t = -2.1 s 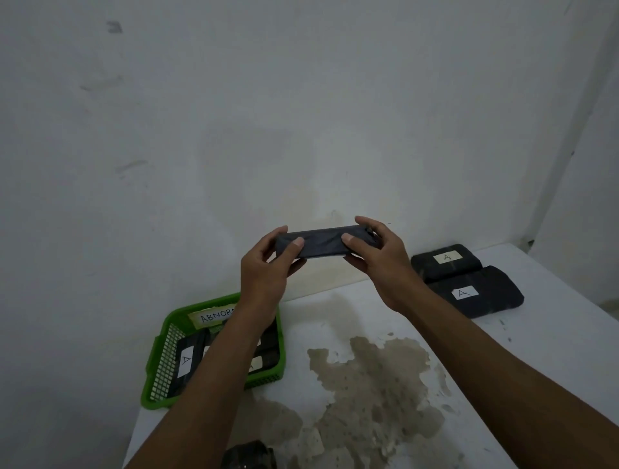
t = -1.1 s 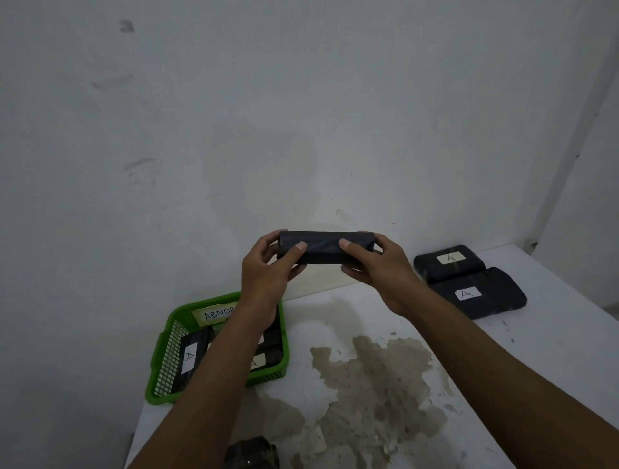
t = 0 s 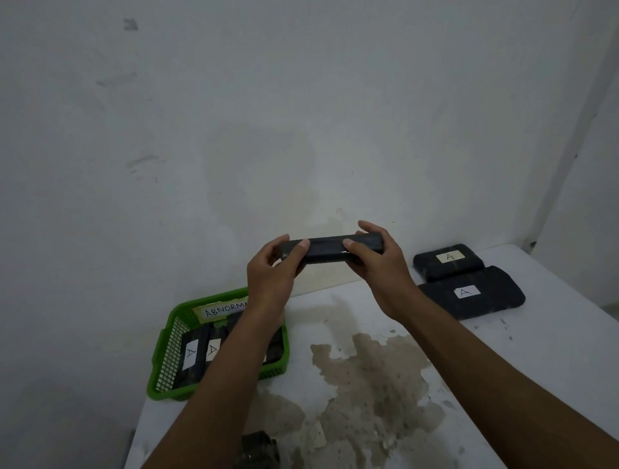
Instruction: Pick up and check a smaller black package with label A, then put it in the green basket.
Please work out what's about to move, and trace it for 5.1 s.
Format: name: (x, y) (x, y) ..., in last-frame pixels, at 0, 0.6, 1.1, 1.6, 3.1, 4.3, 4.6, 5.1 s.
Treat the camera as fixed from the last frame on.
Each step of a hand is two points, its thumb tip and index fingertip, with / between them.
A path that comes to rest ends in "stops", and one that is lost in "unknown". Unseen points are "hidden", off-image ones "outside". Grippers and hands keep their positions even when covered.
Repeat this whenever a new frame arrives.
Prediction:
small narrow black package labeled A: (329, 249) (325, 256) (320, 249) (322, 243) (311, 272) (304, 326) (256, 358) (205, 323)
left hand: (303, 241)/(292, 236) (296, 250)/(288, 242) (298, 235)/(303, 230) (310, 236)/(316, 228) (304, 227)/(315, 250) (289, 295)/(294, 302) (234, 334)/(243, 338) (166, 325)/(174, 335)
right hand: (346, 240)/(355, 222) (341, 251)/(348, 241) (321, 258)/(334, 237) (333, 234)/(325, 228) (328, 234)/(317, 234) (303, 314)/(295, 296) (258, 346)/(258, 333) (209, 342)/(218, 312)

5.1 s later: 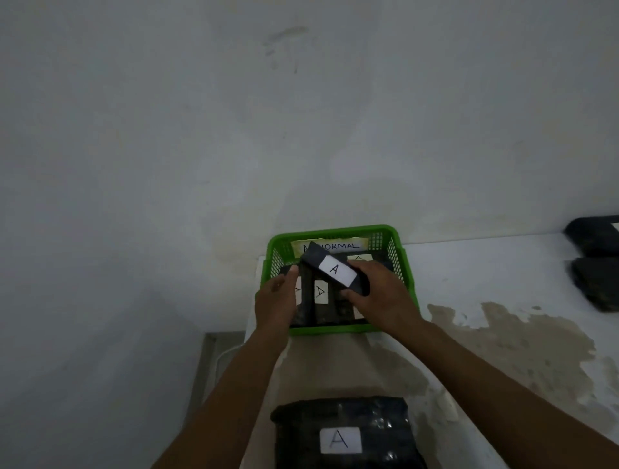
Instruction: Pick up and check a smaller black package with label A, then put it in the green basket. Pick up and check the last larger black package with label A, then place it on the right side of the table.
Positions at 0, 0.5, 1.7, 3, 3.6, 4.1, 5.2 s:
small narrow black package labeled A: (336, 269) (308, 252) (306, 257) (310, 250) stops
large taped black package labeled A: (344, 437) (344, 437) (344, 437) (344, 437) (340, 433) (413, 372) outside
left hand: (293, 264)/(298, 276) (268, 261)/(264, 251) (265, 263)/(261, 251) (299, 351)/(281, 331) (306, 432)/(285, 429) (382, 373)/(358, 365) outside
right hand: (343, 292)/(349, 258) (313, 257)/(310, 236) (314, 258)/(309, 249) (358, 333)/(361, 311) (376, 430)/(403, 399) (486, 381)/(479, 359) outside

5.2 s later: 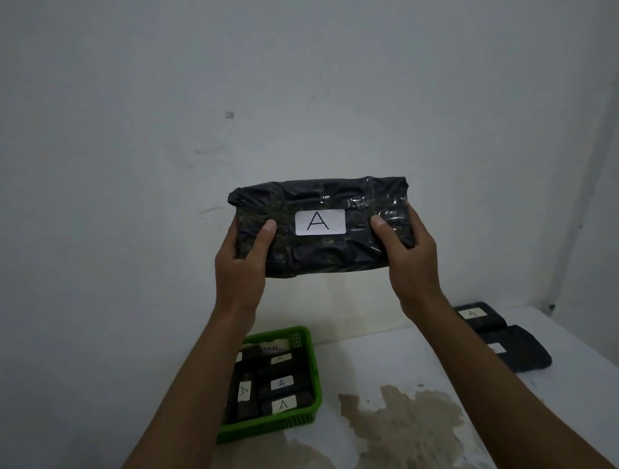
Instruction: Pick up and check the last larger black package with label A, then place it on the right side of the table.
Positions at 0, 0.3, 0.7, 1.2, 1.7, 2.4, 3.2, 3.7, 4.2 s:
large taped black package labeled A: (322, 226) (316, 219) (317, 217) (317, 246) (325, 242) (324, 237) (317, 255) (310, 244) (306, 243)
left hand: (269, 221)/(261, 207) (265, 215)/(259, 200) (268, 215)/(251, 194) (256, 222)/(267, 226) (269, 221)/(270, 216) (275, 224)/(260, 201) (268, 243)/(270, 231) (264, 225)/(260, 225) (258, 224)/(254, 221)
right hand: (376, 219)/(385, 198) (370, 208)/(378, 189) (369, 212)/(382, 189) (374, 205)/(357, 202) (376, 209)/(378, 197) (379, 208)/(371, 214) (361, 228)/(357, 238) (350, 224)/(355, 214) (349, 226)/(352, 216)

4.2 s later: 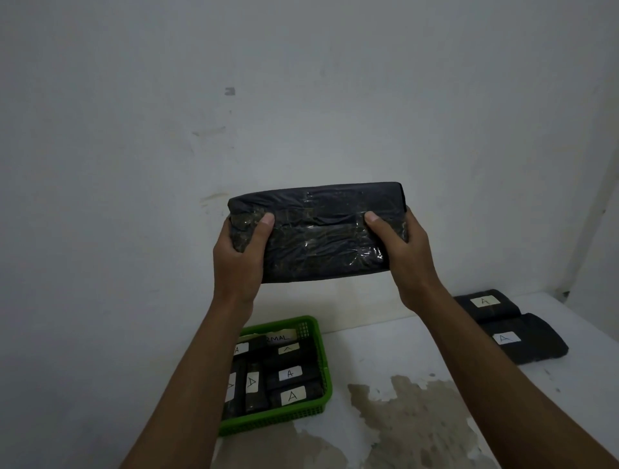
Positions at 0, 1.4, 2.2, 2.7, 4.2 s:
large taped black package labeled A: (317, 232) (309, 243) (304, 243) (309, 263) (320, 236)
left hand: (268, 213)/(262, 209) (261, 230)/(261, 223) (252, 230)/(254, 223) (252, 237)/(246, 218) (304, 224)/(296, 206)
right hand: (369, 215)/(371, 203) (361, 219)/(358, 214) (378, 213)/(355, 213) (357, 222)/(345, 234) (333, 225)/(344, 195)

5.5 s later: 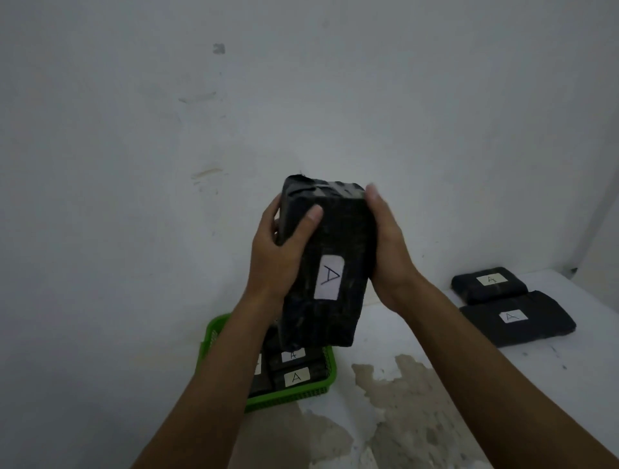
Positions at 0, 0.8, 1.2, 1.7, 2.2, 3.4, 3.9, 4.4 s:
large taped black package labeled A: (326, 261) (325, 252) (325, 261) (332, 298) (317, 300) (521, 354) (584, 384) (559, 354)
left hand: (319, 206)/(301, 194) (312, 217)/(312, 200) (313, 222)/(314, 207) (343, 259)/(317, 197) (286, 241)/(274, 242) (454, 342)/(472, 348) (529, 381)/(550, 395) (522, 355)/(505, 354)
right hand: (363, 189)/(326, 199) (349, 212)/(349, 185) (345, 213)/(346, 193) (348, 207)/(333, 221) (382, 282)/(370, 285) (594, 347)/(561, 343) outside/(618, 370) (607, 331)/(588, 335)

